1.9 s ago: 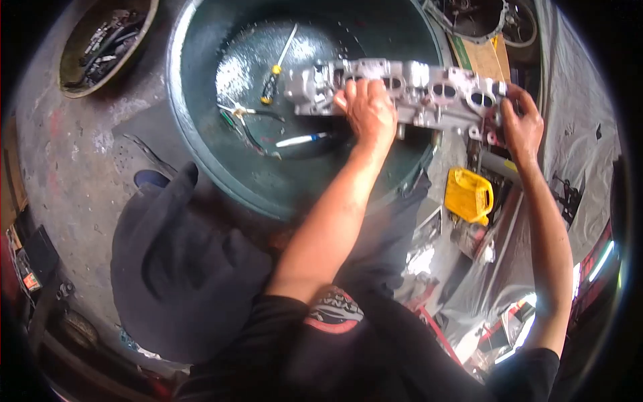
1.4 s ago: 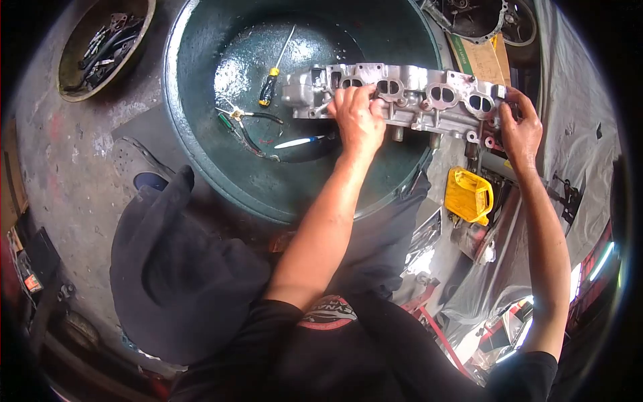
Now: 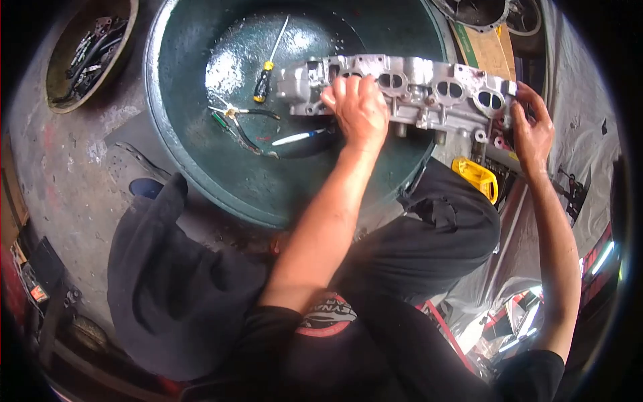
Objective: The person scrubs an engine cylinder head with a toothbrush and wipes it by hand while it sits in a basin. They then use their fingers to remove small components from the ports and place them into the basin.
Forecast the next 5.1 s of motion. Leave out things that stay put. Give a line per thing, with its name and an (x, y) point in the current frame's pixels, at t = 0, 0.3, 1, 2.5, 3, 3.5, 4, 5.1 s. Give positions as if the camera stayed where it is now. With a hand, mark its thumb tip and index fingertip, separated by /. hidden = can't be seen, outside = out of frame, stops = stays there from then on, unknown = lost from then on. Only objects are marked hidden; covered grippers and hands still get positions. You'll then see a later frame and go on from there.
left hand: (375, 93)/(374, 81) (378, 99)/(380, 87) (379, 98)/(380, 83) (380, 98)/(383, 96) (381, 93)/(381, 95) (391, 106)/(386, 94) (383, 97)/(384, 98) (384, 100)/(386, 95)

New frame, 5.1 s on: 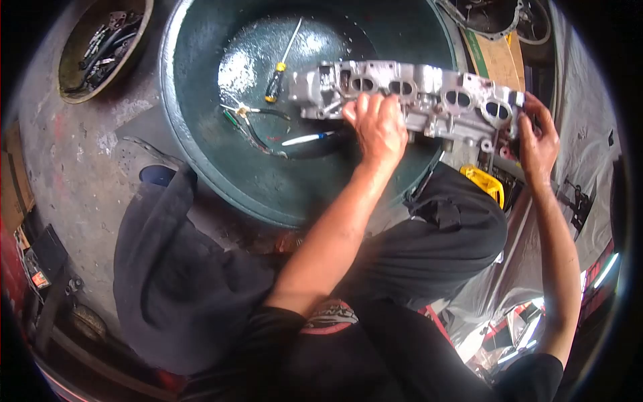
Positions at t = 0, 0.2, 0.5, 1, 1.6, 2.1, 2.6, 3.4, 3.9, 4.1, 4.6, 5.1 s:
silver engine cylinder head: (414, 99) (413, 99) (414, 99) (415, 98) (413, 98) (413, 98) (414, 99) (412, 99) (442, 96) (458, 85) (452, 92) (420, 97)
small dark scrubbing pad: hidden hidden hidden hidden hidden hidden hidden hidden (333, 14) (364, 28) (356, 20) hidden
left hand: (394, 105)/(395, 101) (358, 77)/(355, 69) (391, 108)/(390, 91) (389, 106)/(390, 91) (391, 101)/(389, 89) (389, 102)/(385, 86) (394, 111)/(394, 97) (384, 106)/(389, 89) (331, 18)/(334, 14) (360, 22)/(363, 21) (358, 22)/(353, 19) (398, 100)/(397, 92)
right hand: (524, 113)/(526, 99) (525, 113)/(526, 105) (524, 114)/(524, 104) (524, 113)/(526, 102) (525, 112)/(526, 102) (524, 113)/(526, 98) (524, 113)/(525, 106) (526, 109)/(526, 101) (527, 108)/(532, 101) (529, 112)/(531, 99) (527, 103)/(531, 93) (525, 100)/(527, 93)

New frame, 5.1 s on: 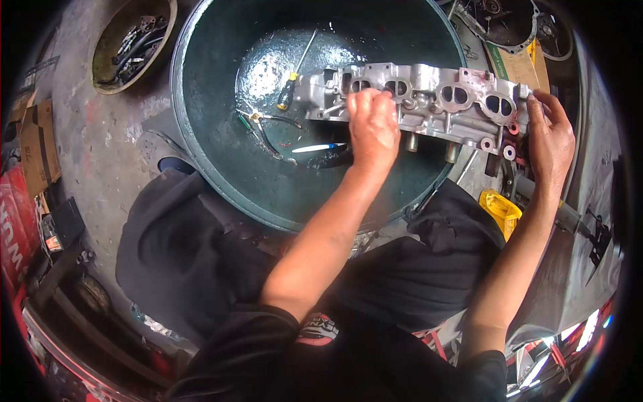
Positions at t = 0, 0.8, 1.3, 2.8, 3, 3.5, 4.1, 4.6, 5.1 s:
small dark scrubbing pad: hidden hidden hidden hidden (334, 53) (351, 58) (390, 76) (399, 74) hidden
left hand: (391, 105)/(390, 96) (384, 99)/(384, 93) (350, 88)/(350, 85) (387, 112)/(392, 107) (332, 55)/(333, 58) (347, 56)/(347, 58) (389, 92)/(391, 83) (389, 91)/(395, 84) (392, 88)/(399, 83)
right hand: (531, 99)/(536, 93) (534, 102)/(541, 98) (536, 101)/(542, 96) (532, 97)/(539, 90) (515, 107)/(529, 81) (364, 144)/(370, 97) (509, 86)/(533, 90) (511, 85)/(528, 96) (509, 79)/(528, 90)

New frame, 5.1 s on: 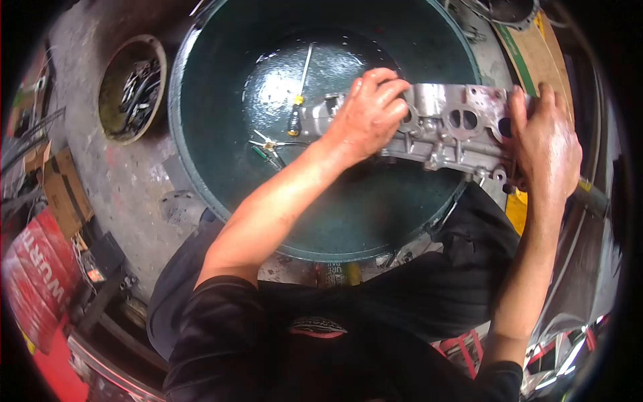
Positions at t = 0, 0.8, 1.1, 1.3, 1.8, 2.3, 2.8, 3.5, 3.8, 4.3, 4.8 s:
silver engine cylinder head: (424, 125) (459, 125) (451, 122) (456, 122) (461, 125) (459, 125) (454, 122) (490, 154) (501, 156) (487, 139) (479, 105)
left hand: (395, 113)/(401, 108) (381, 106)/(394, 101) (394, 115)/(411, 105) (385, 111)/(404, 100) (388, 107)/(403, 98) (397, 120)/(418, 113) (392, 74)/(391, 65) (388, 81)/(381, 82) (434, 95)/(432, 87) (418, 59)/(411, 58) (374, 59)/(374, 55)
right hand: (522, 89)/(545, 96) (531, 94)/(549, 106) (528, 95)/(546, 106) (530, 93)/(548, 105) (530, 93)/(547, 106) (528, 94)/(543, 104) (527, 87)/(541, 94) (537, 104)/(551, 93) (541, 109)/(553, 97) (514, 102)/(538, 95) (528, 114)/(542, 92)

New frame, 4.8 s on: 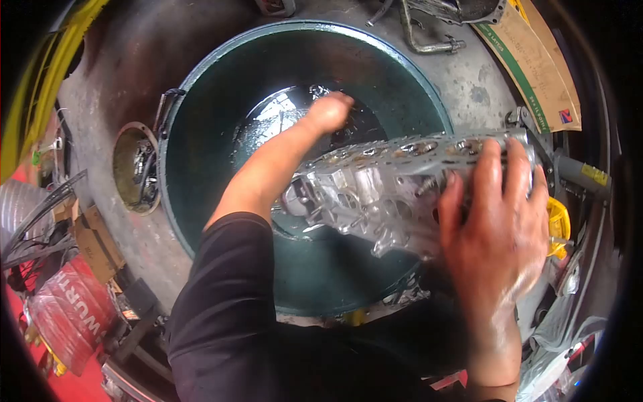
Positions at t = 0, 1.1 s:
silver engine cylinder head: (397, 194) (374, 206)
left hand: (343, 110)/(344, 105) (344, 204)/(346, 202)
right hand: (474, 182)/(497, 142) (458, 153)/(485, 132)

